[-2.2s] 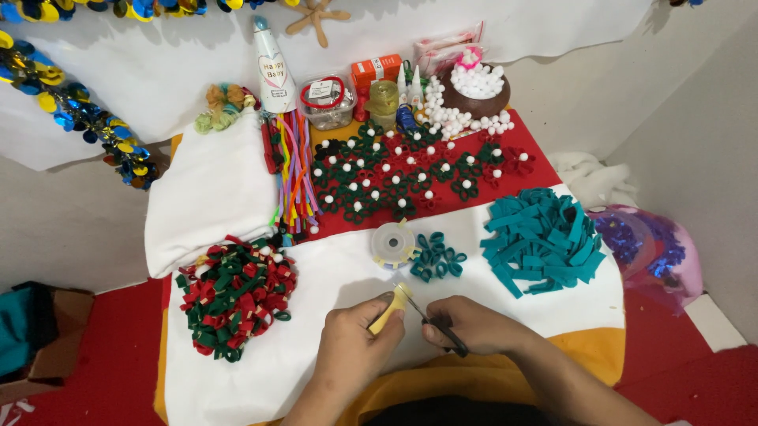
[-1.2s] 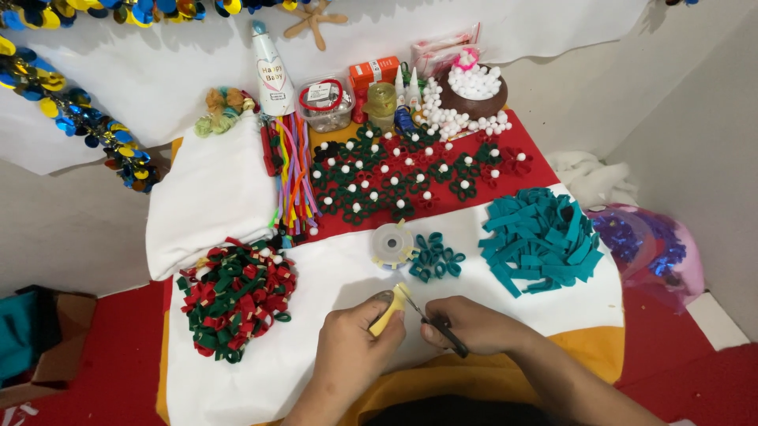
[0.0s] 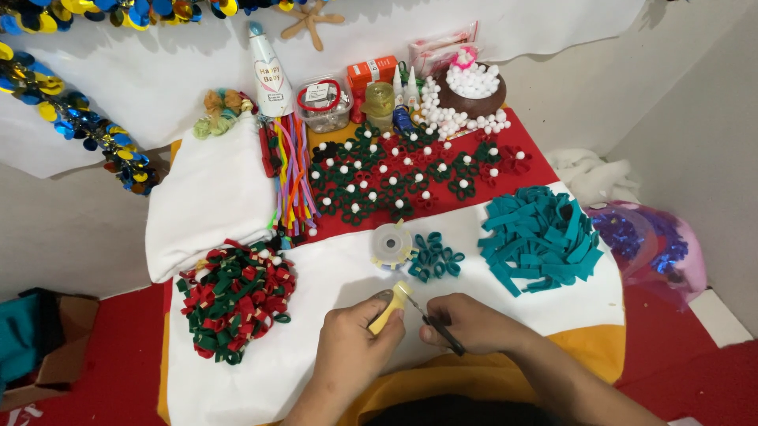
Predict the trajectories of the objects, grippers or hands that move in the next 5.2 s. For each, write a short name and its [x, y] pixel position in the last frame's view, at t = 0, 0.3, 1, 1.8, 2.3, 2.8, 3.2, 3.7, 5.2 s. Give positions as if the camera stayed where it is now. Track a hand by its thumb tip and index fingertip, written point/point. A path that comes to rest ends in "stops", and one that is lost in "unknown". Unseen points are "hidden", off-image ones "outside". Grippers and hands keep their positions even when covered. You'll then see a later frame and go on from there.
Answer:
black-handled scissors: [435, 325] [434, 324] [433, 312] [423, 331] [446, 325] [490, 268] [487, 262] [492, 265] [482, 277]
roll of yellowish masking tape: [381, 317] [381, 316] [374, 320] hidden hidden [348, 323] stops
small piece of yellow tape: hidden hidden [392, 296] [389, 307] [390, 290] [422, 272] [431, 270] [448, 274] [416, 290]
left hand: [395, 317]/[392, 307] [394, 316]/[389, 302] [386, 320]/[384, 315] [383, 309]/[380, 309] [377, 307]/[384, 293] [402, 324]/[416, 280] [420, 332]/[427, 279] [418, 320]/[414, 282] [410, 306]/[413, 303]
right hand: [416, 333]/[442, 339] [416, 333]/[444, 338] [420, 328]/[440, 328] [421, 362]/[446, 334] [434, 348]/[453, 332] [458, 282]/[474, 253] [449, 281]/[471, 243] [459, 276]/[486, 237] [455, 290]/[467, 254]

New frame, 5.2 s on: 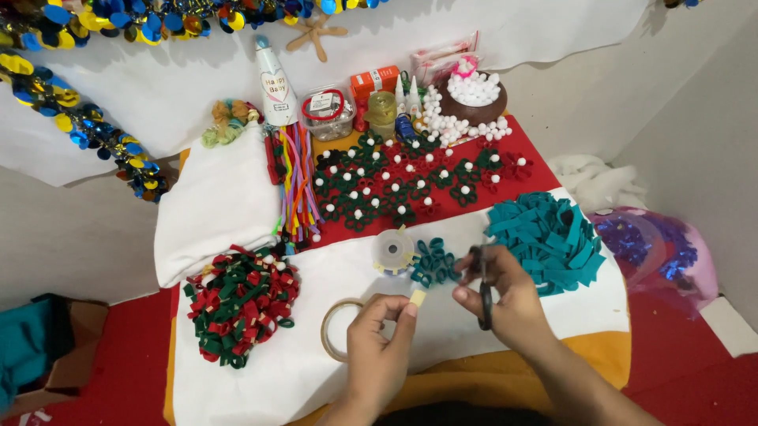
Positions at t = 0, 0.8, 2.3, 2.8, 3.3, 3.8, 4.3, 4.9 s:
black-handled scissors: [483, 284] [455, 343] [454, 341] [454, 337] [456, 343] [455, 342] [443, 322] [435, 331]
small piece of yellow tape: [417, 297] [424, 306] [424, 307] [419, 308] [421, 306] [421, 307] [381, 277] [403, 261]
left hand: [412, 312]/[414, 310] [417, 319]/[418, 322] [416, 322]/[418, 325] [415, 318]/[415, 320] [415, 318]/[418, 320] [416, 319]/[420, 319] [397, 304]/[383, 281] [403, 323]/[399, 266]
right hand: [456, 297]/[468, 261] [446, 365]/[458, 362] [444, 357]/[461, 358] [439, 363]/[460, 356] [440, 358]/[454, 348] [439, 368]/[459, 348] [436, 368]/[447, 313] [430, 376]/[441, 317]

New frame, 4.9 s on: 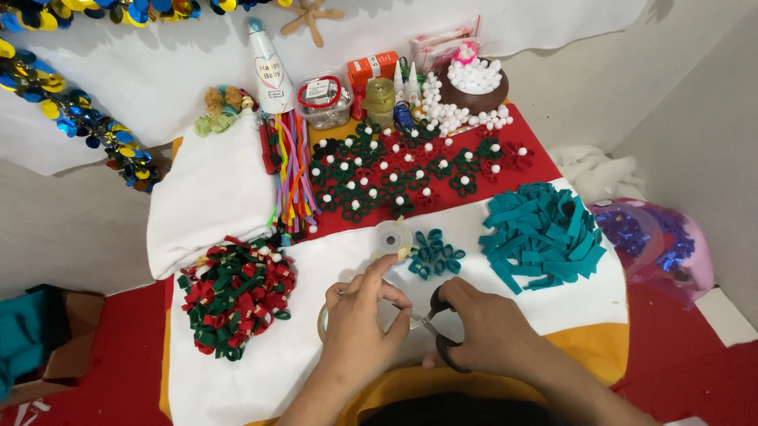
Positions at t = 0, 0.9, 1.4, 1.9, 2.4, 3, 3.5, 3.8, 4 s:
black-handled scissors: [434, 324] [437, 320] [437, 318] [450, 325] [451, 331] [482, 287] [477, 291] [482, 288] [484, 288]
small piece of yellow tape: [403, 253] [323, 223] [326, 226] [405, 273] [415, 288] [429, 305] [437, 307] [439, 298] [437, 298]
left hand: [401, 316]/[398, 258] [364, 250]/[324, 228] [368, 249]/[331, 231] [400, 288]/[405, 283] [409, 296]/[411, 298] [421, 315]/[422, 314] [430, 315]/[428, 318] [426, 311]/[417, 289] [424, 307]/[425, 306]
right hand: [428, 369]/[440, 310] [428, 360]/[447, 306] [427, 361]/[448, 307] [427, 338]/[451, 338] [434, 341]/[455, 347] [450, 308]/[463, 266] [449, 312]/[464, 269] [454, 306]/[471, 265] [454, 304]/[474, 263]

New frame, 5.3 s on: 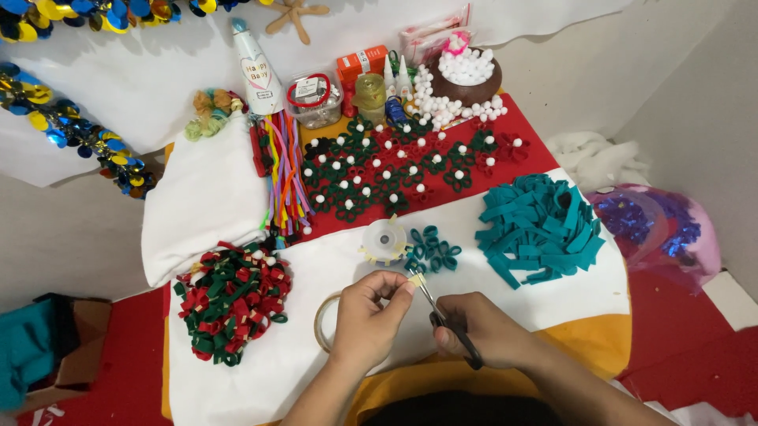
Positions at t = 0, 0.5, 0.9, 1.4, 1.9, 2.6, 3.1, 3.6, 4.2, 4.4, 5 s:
black-handled scissors: [443, 319] [440, 315] [440, 315] [442, 315] [442, 316] [444, 313] [445, 316] [431, 321] [428, 325] stops
small piece of yellow tape: [416, 280] [416, 281] [418, 281] [418, 280] [417, 279] [418, 279] [421, 280] [377, 240] [393, 240] [389, 239] [385, 236]
left hand: [409, 291]/[412, 289] [409, 290]/[412, 290] [411, 291]/[413, 290] [412, 290]/[414, 290] [410, 289]/[414, 290] [412, 290]/[415, 289] [416, 291]/[419, 289] [394, 280]/[378, 247] [403, 298]/[390, 252] [400, 292]/[385, 243] [384, 271]/[352, 227]
right hand: [432, 333]/[443, 343] [430, 329]/[444, 338] [429, 329]/[443, 337] [429, 329]/[445, 337] [428, 330]/[444, 336] [430, 327]/[435, 322] [425, 331]/[437, 317] [421, 368]/[434, 308] [416, 377]/[433, 315] stops

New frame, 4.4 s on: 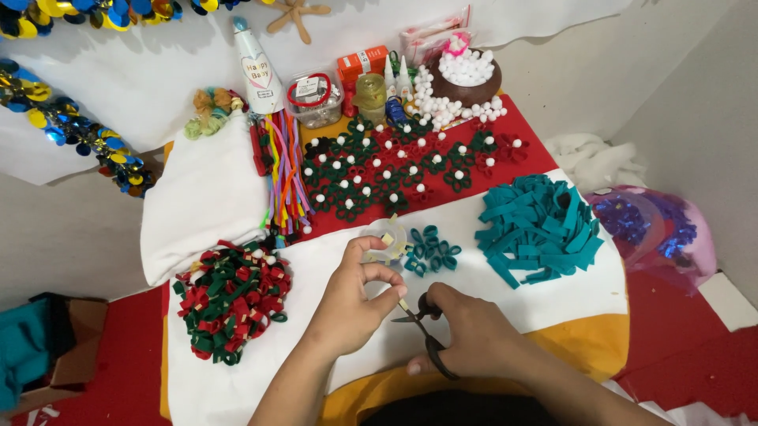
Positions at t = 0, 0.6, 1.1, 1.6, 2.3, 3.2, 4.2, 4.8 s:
black-handled scissors: [424, 325] [423, 323] [423, 325] [424, 325] [425, 322] [468, 286] [476, 286] [475, 289]
small piece of yellow tape: [387, 239] [383, 236] [311, 231] [325, 228] [318, 226] [422, 296] [436, 292] [416, 286]
left hand: [399, 292]/[383, 244] [382, 271]/[350, 228] [347, 242]/[319, 236] [357, 244]/[328, 235] [345, 236]/[321, 231] [409, 310]/[417, 304] [423, 310]/[414, 290] [410, 299]/[411, 296]
right hand: [411, 378]/[429, 316] [412, 375]/[430, 314] [412, 377]/[429, 316] [411, 377]/[429, 317] [411, 374]/[431, 316] [437, 304]/[447, 278] [445, 301]/[460, 280] [447, 296]/[454, 289]

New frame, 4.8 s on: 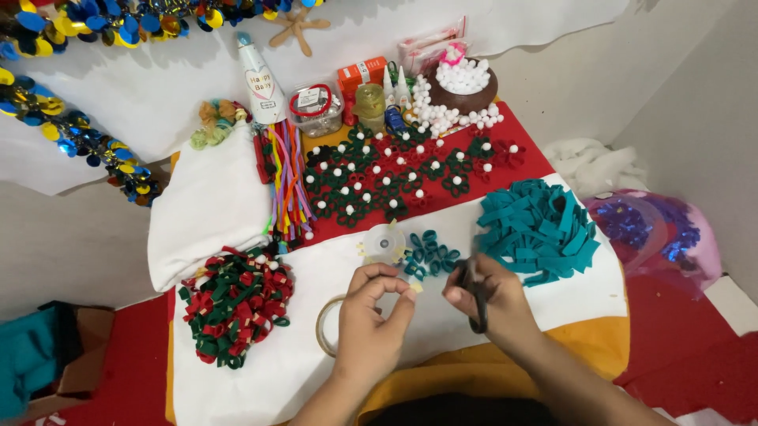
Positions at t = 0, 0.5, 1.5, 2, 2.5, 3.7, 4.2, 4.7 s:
black-handled scissors: [475, 290] [439, 326] [438, 321] [443, 314] [426, 324] stops
left hand: [410, 300]/[411, 297] [414, 297]/[416, 298] [414, 292]/[413, 293] [397, 286]/[398, 282] [399, 306]/[381, 229] [358, 238]/[324, 214] [346, 220]/[351, 222] [353, 226]/[356, 229]
right hand: [446, 297]/[454, 290] [429, 343]/[432, 346] [423, 340]/[442, 343] [423, 346]/[443, 320] [415, 374]/[436, 319] [414, 381]/[440, 329] stops

